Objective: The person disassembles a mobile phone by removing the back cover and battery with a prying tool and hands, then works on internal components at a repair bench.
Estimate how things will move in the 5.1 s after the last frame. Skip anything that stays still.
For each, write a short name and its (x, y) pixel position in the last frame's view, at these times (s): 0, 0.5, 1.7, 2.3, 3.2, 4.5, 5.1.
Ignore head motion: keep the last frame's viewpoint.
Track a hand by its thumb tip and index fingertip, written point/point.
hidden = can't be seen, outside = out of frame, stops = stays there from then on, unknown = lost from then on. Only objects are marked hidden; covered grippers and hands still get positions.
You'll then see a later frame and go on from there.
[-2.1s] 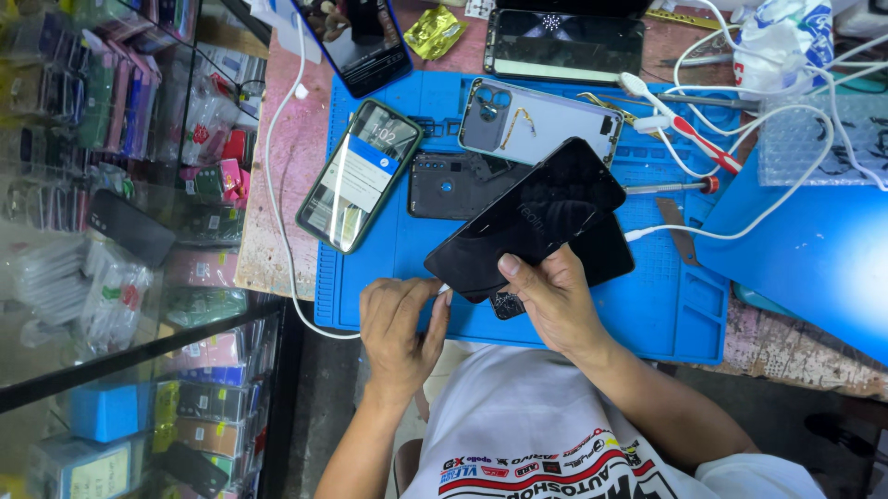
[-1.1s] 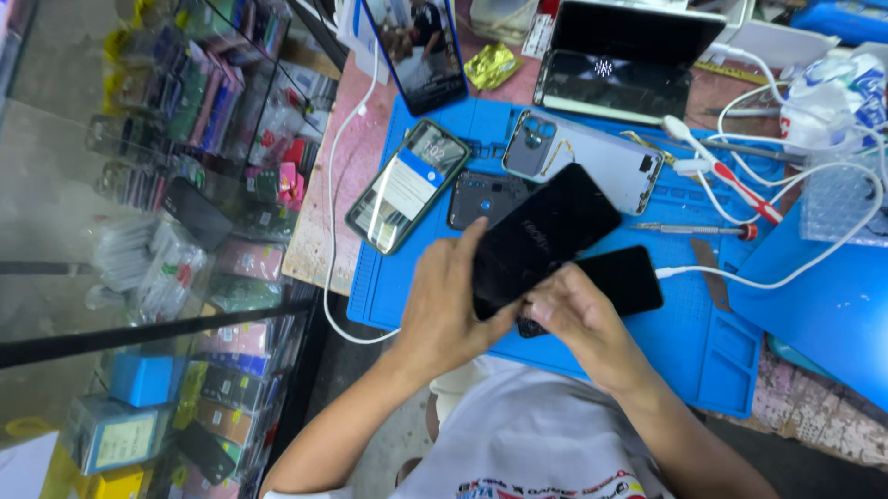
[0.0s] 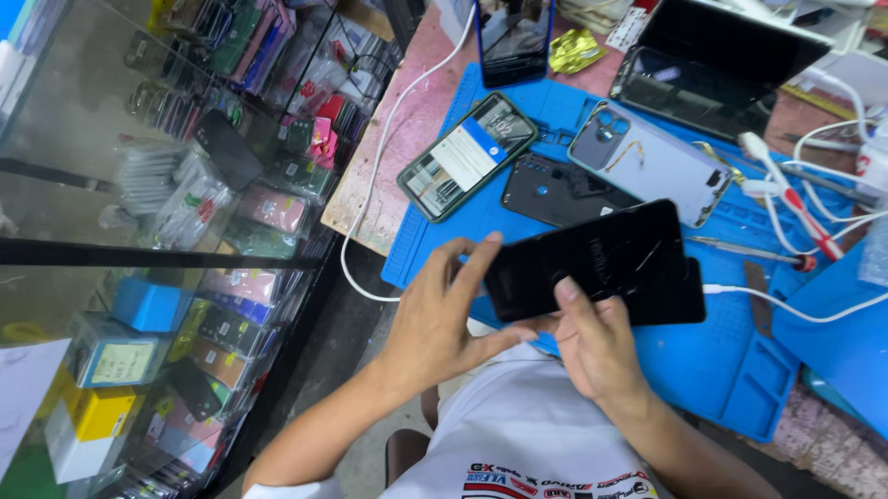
black Realme phone without back cover: (583, 261) (598, 173) (545, 141) (523, 138) (577, 204) (386, 312) (554, 204)
white charging cable: (350, 236) (286, 227) (310, 218) (296, 220) (524, 34) stops
left hand: (524, 329)/(495, 240) (389, 239)/(381, 222) (407, 213)/(401, 205) (400, 224)/(388, 218) (596, 282)/(545, 168) (457, 342)/(357, 269) (592, 277)/(546, 167)
right hand: (565, 287)/(544, 268) (594, 192)/(581, 165) (537, 163)/(525, 156) (523, 161)/(511, 151) (635, 264)/(633, 231) unknown

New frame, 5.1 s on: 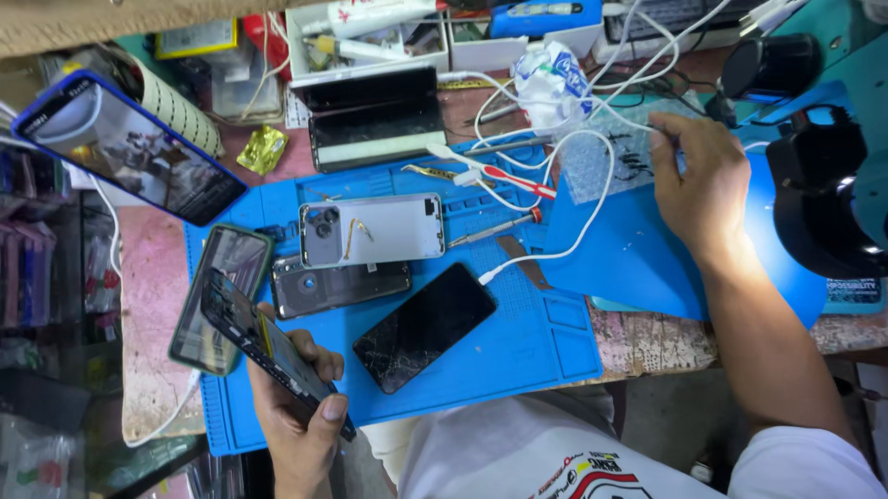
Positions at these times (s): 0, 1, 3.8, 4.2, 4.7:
black Realme phone without back cover: (275, 353) (242, 352) (379, 313) (380, 288) (419, 156)
white-backed phone: (366, 89) (370, 121) (387, 127) stops
white charging cable: (652, 69) (652, 69) hidden hidden (739, 137)
left hand: (339, 400)/(263, 314) (311, 397)/(239, 313) (388, 367)/(410, 287) (392, 333)/(409, 261) (411, 149)/(465, 161)
right hand: (651, 136)/(653, 124) (407, 137)/(397, 120) unknown

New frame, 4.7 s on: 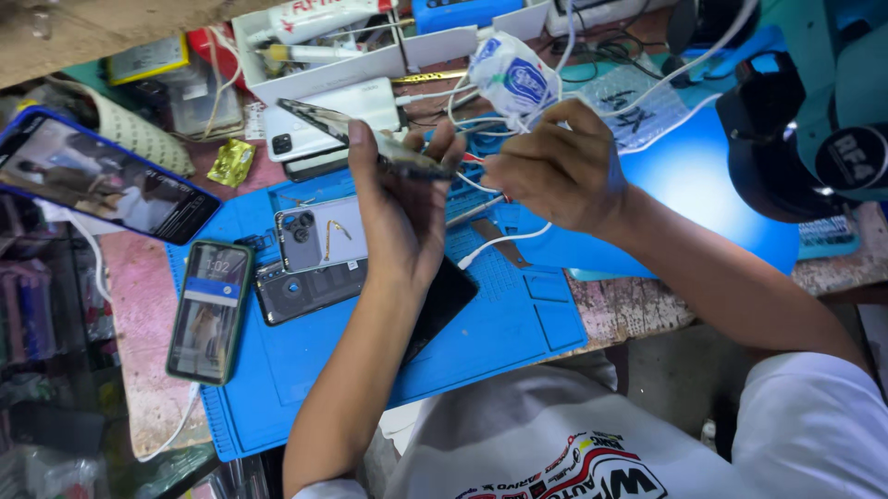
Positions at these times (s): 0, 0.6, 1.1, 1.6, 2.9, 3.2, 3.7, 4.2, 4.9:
black Realme phone without back cover: (364, 140) (383, 130) (368, 136) (339, 206) (341, 78) (366, 47) (401, 46) (445, 46) hidden
white charging cable: (666, 80) (660, 69) (638, 73) (649, 59) outside (619, 37) (622, 34) (626, 30) hidden
left hand: (351, 134)/(413, 141) (383, 114)/(426, 131) (391, 125)/(389, 123) (387, 190)/(355, 183) (306, 136)/(265, 100) (317, 136)/(271, 94) (379, 102)/(339, 50) (385, 100)/(348, 47) (409, 362)/(359, 302)
right hand: (497, 173)/(499, 161) (491, 161)/(493, 145) (483, 166)/(483, 149) (464, 214)/(454, 190) (380, 60)/(381, 28) (419, 36)/(438, 21) unknown

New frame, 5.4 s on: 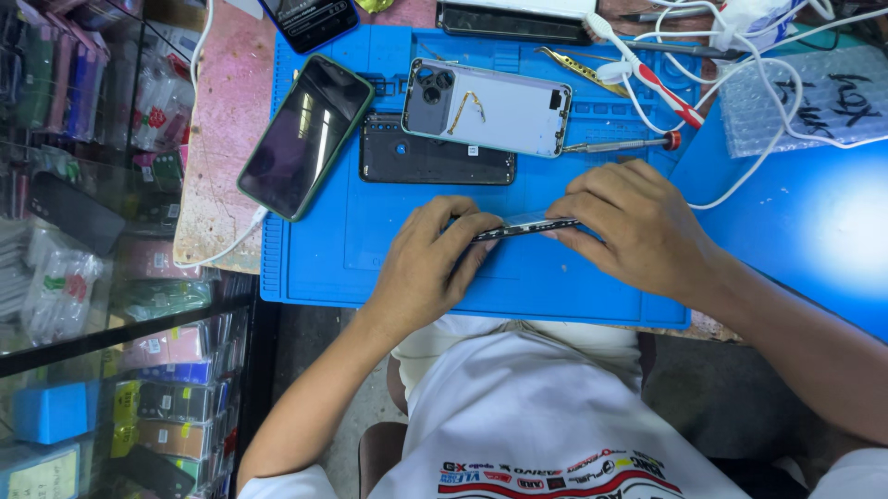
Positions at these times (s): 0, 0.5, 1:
left hand: (489, 246)/(494, 221) (496, 230)/(495, 209) (507, 234)/(502, 216)

